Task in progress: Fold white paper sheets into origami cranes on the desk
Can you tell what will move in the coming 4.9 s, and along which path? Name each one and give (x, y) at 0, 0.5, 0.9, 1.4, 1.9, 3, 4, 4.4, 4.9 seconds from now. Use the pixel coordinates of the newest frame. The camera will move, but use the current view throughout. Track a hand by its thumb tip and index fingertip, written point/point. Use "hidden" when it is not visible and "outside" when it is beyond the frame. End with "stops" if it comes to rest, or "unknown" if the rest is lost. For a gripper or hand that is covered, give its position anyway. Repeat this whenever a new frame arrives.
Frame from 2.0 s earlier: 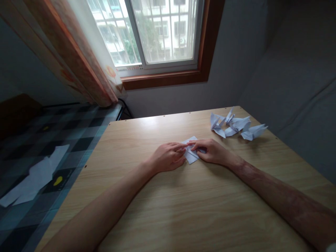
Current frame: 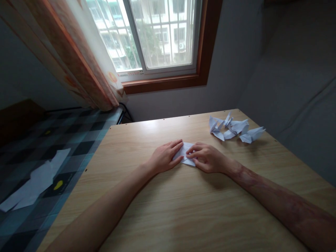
partly folded white paper: (186, 154) (187, 154) (184, 152) (181, 148) (185, 144) (187, 151) (192, 155) (188, 154) (184, 152)
left hand: (183, 158)/(185, 144) (182, 157)/(187, 147) (186, 169)/(186, 156) (180, 159)/(183, 156) (178, 145)/(180, 144) (183, 153)/(181, 142) (189, 165)/(190, 157) (190, 163)/(182, 159) (188, 158)/(181, 158)
right hand: (194, 161)/(185, 161) (192, 149)/(190, 141) (194, 153)/(189, 145) (196, 155)/(187, 149) (191, 150)/(189, 145) (192, 149)/(191, 151) (191, 150)/(191, 143) (191, 151)/(191, 139) (189, 156)/(192, 151)

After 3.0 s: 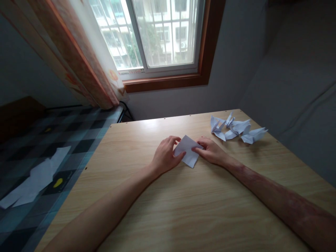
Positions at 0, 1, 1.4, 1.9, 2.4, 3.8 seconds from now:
partly folded white paper: (188, 150) (192, 155) (188, 153) (185, 151) (189, 155) (185, 157)
left hand: (183, 153)/(181, 141) (190, 164)/(190, 157) (191, 162)/(183, 158) (189, 157)/(182, 157) (187, 158)/(190, 154) (181, 151)/(183, 144)
right hand: (193, 149)/(192, 150) (192, 149)/(191, 142) (191, 151)/(192, 139) (190, 156)/(192, 150) (193, 150)/(195, 148) (192, 156)/(180, 153)

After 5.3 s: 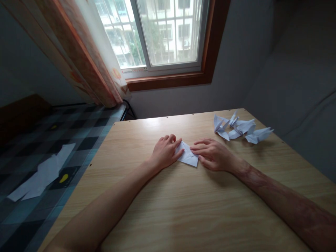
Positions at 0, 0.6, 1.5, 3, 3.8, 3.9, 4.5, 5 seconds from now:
left hand: (184, 150)/(182, 141) (185, 154)/(183, 141) (182, 146)/(184, 149) (184, 149)/(186, 149) (184, 151)/(183, 148) (185, 152)/(184, 149) (182, 156)/(185, 149) (181, 151)/(184, 151)
right hand: (200, 157)/(188, 154) (194, 159)/(189, 154) (192, 158)/(187, 153) (192, 155)/(188, 154) (192, 153)/(196, 152) (193, 153)/(196, 152) (192, 154)/(191, 148) (193, 152)/(192, 149)

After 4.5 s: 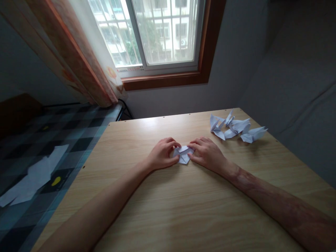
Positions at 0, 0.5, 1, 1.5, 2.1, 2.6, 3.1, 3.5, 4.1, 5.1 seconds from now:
left hand: (178, 156)/(182, 150) (178, 151)/(181, 151) (178, 153)/(180, 153) (176, 153)/(178, 154) (177, 154)/(177, 152) (177, 157)/(179, 154) (178, 162)/(181, 155) (178, 162)/(180, 159) (177, 163)/(183, 159) (178, 155)/(188, 153)
right hand: (188, 154)/(187, 148) (190, 152)/(189, 149) (190, 152)/(188, 152) (189, 152)/(187, 152) (190, 152)/(187, 153) (190, 152)/(188, 153) (190, 153)/(182, 147) (191, 155)/(182, 147) (191, 154)/(184, 142) (191, 153)/(184, 140)

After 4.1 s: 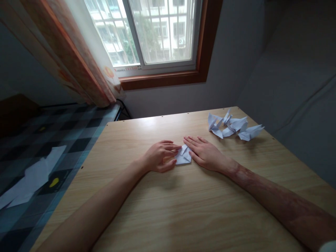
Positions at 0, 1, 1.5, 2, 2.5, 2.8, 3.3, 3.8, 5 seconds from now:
left hand: (175, 162)/(182, 158) (176, 154)/(187, 152) (179, 155)/(178, 155) (179, 154)/(182, 146) (179, 155)/(182, 147) (178, 154)/(181, 148) (178, 150)/(180, 144) stops
right hand: (190, 153)/(182, 141) (190, 152)/(183, 140) (185, 158)/(183, 142) (189, 153)/(180, 143) (187, 154)/(177, 145) (187, 155)/(178, 146) (185, 155)/(177, 144) (186, 156)/(177, 146) (185, 157)/(177, 150)

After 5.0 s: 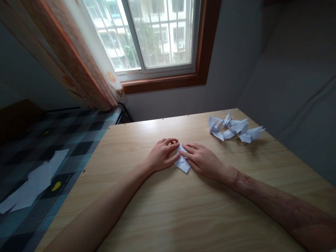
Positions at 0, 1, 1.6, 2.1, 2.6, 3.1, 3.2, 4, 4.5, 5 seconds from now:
left hand: (180, 155)/(184, 146) (184, 158)/(184, 146) (182, 157)/(185, 147) (178, 150)/(184, 145) (181, 145)/(182, 145) (182, 147)/(183, 145) (182, 149)/(183, 146) (182, 154)/(185, 144) (186, 160)/(184, 143) (177, 159)/(185, 145)

